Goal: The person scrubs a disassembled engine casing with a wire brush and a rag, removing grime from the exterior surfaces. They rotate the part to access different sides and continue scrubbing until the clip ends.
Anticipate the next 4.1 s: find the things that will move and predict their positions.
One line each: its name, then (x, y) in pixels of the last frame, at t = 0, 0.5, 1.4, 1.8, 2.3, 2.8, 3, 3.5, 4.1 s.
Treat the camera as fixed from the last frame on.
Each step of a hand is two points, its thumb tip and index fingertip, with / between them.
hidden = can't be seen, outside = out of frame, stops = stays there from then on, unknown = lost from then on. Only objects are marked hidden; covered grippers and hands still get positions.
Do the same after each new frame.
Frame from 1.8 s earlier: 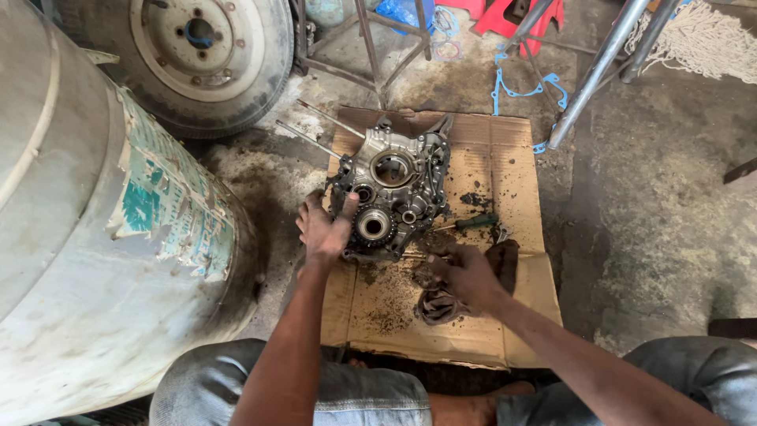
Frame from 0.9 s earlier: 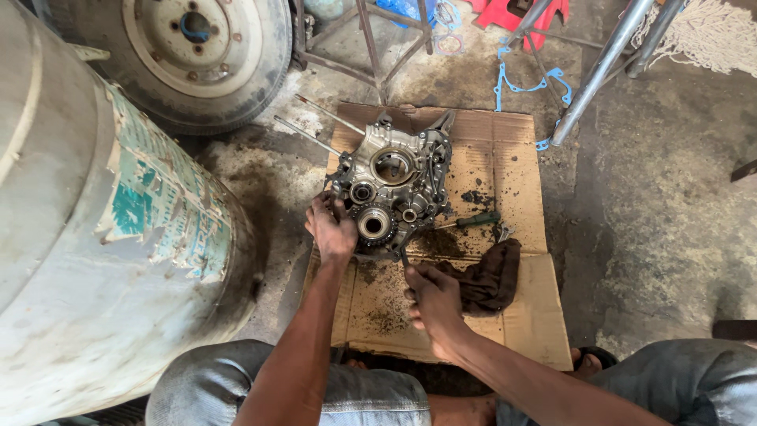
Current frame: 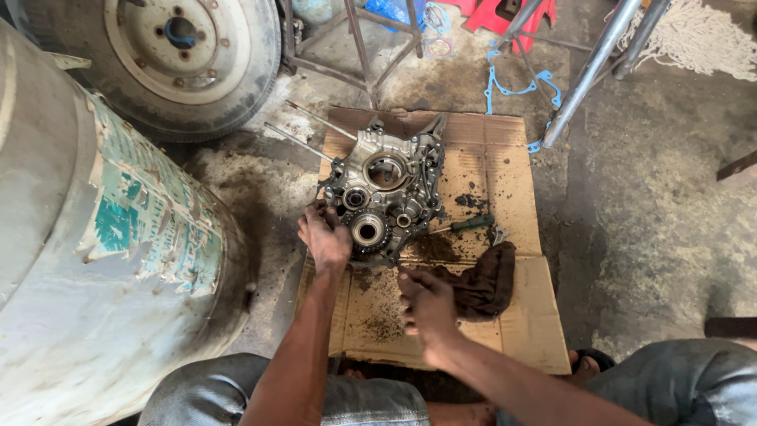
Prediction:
flat metal scraping tool: (405, 279) (395, 283) (405, 267) (413, 257) (434, 239) (454, 230) (438, 252) (440, 259) (448, 263)
right hand: (403, 281)/(398, 280) (394, 272)/(389, 271) (403, 264)/(402, 255) (407, 262)/(412, 250) (432, 242)/(433, 231) (444, 230)/(447, 224) (430, 259)/(430, 259) (433, 243)/(425, 245) (439, 242)/(430, 249)

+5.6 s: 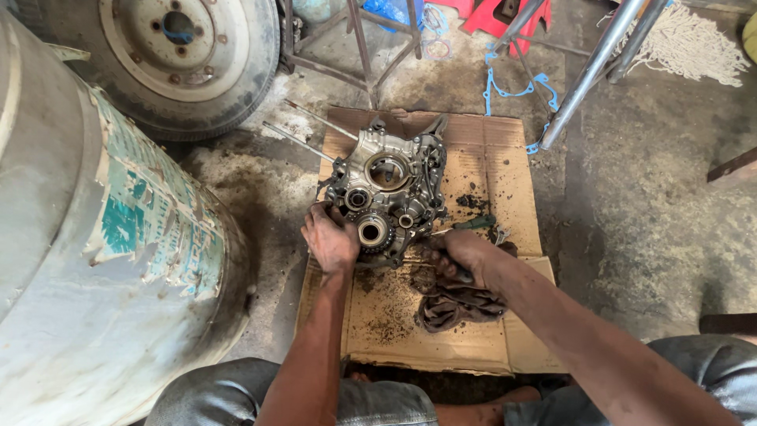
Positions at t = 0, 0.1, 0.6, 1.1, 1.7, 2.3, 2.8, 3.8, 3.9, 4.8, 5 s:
flat metal scraping tool: (451, 262) (452, 260) (442, 266) (466, 249) (452, 241) (455, 249) stops
right hand: (436, 242)/(433, 253) (433, 240)/(434, 252) (428, 248)/(422, 264) (458, 234)/(452, 246) (443, 230)/(444, 250) (434, 230)/(436, 248) (451, 226)/(452, 231) (444, 229)/(444, 249) (446, 229)/(443, 247) (450, 228)/(444, 241) (450, 228)/(442, 239)

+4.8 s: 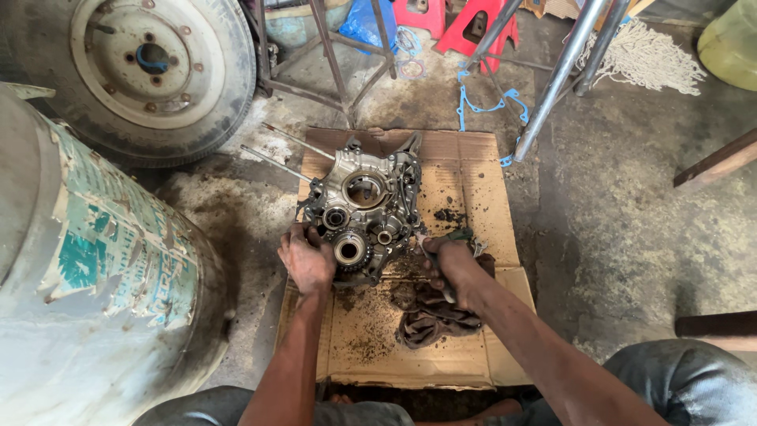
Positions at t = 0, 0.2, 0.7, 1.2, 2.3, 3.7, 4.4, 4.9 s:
flat metal scraping tool: (433, 263) (437, 265) (430, 265) (428, 272) (436, 262) (454, 247) (441, 231) (441, 229)
right hand: (428, 243)/(423, 256) (429, 243)/(421, 254) (425, 238)/(421, 256) (420, 249)/(413, 263) (429, 242)/(420, 247) (448, 228)/(439, 245) (433, 229)/(427, 226) (433, 224)/(431, 227)

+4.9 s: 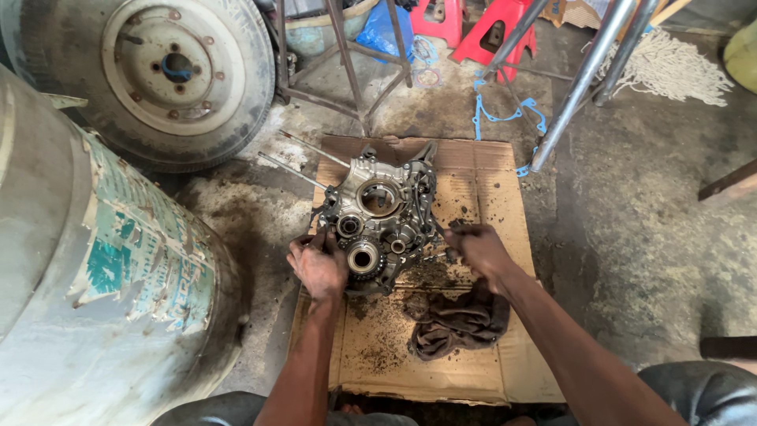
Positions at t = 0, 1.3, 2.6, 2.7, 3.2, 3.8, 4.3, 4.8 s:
metal engine casing: (377, 218) (377, 219) (373, 221) (375, 221) (368, 222) (362, 224) stops
flat metal scraping tool: (455, 239) (451, 225) (450, 233) (450, 235) (457, 250) (426, 273) (419, 267) (422, 252)
left hand: (330, 230)/(322, 247) (332, 240)/(324, 230) (326, 247)/(321, 237) (325, 242)/(320, 234) (316, 241)/(314, 228) (303, 222)/(302, 212) stops
right hand: (447, 234)/(445, 237) (443, 213)/(444, 229) (443, 219)/(438, 230) (444, 225)/(443, 242) (446, 242)/(439, 245) (421, 262)/(407, 267) (416, 255)/(406, 262) (418, 247)/(413, 244)

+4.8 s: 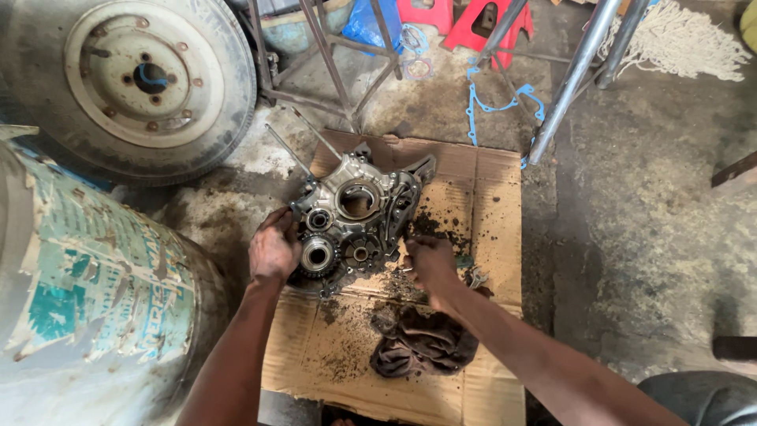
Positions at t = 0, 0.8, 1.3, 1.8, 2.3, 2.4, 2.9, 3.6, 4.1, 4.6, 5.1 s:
flat metal scraping tool: (414, 251) (417, 240) (434, 242) (422, 241) (442, 227) (444, 224) (444, 221) (444, 228) (432, 226) (425, 226) (434, 215)
left hand: (292, 224)/(291, 213) (293, 227)/(286, 218) (298, 241)/(290, 221) (299, 236)/(295, 215) (297, 240)/(293, 215) (296, 232)/(295, 218) (295, 237)/(295, 216) (297, 236)/(292, 214) (299, 239)/(292, 220) (295, 232)/(293, 212) (295, 231)/(293, 216)
right hand: (410, 246)/(405, 243) (420, 237)/(406, 240) (431, 227)/(417, 231) (423, 226)/(411, 228) (439, 214)/(424, 219) (434, 210)/(429, 221) (433, 211)/(427, 218) (435, 212)/(431, 220) (428, 220)/(421, 218) (422, 226)/(421, 220) (426, 208)/(424, 223)

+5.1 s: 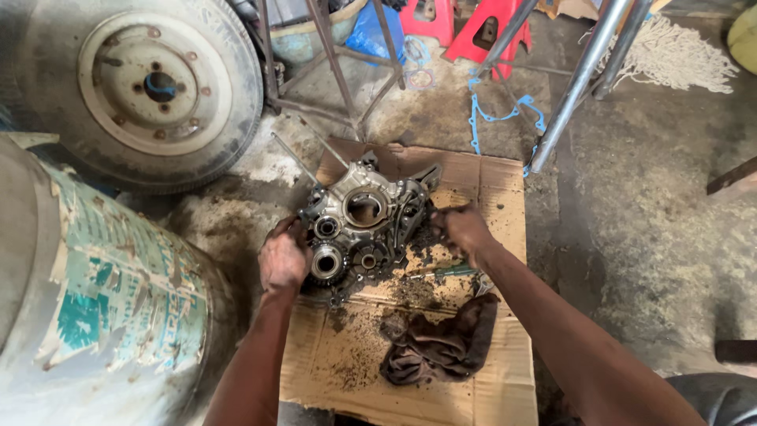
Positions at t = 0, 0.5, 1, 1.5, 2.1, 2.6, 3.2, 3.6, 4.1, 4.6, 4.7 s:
flat metal scraping tool: (441, 222) (443, 232) (437, 235) (435, 232) (431, 237) (438, 220) (435, 217) (439, 216) (434, 217) (438, 198) (441, 199)
left hand: (302, 238)/(299, 223) (299, 244)/(299, 228) (297, 245)/(283, 248) (304, 247)/(282, 244) (303, 244)/(288, 249) (305, 243)/(297, 228) (304, 248)/(292, 239) (303, 245)/(297, 233) stops
right hand: (433, 215)/(432, 230) (434, 221)/(431, 231) (431, 231)/(426, 239) (431, 230)/(426, 240) (429, 243)/(426, 250) (430, 224)/(430, 233) (435, 225)/(432, 214) (435, 219)/(452, 228) (431, 218)/(444, 225) (435, 205)/(437, 204) (439, 202)/(432, 206)

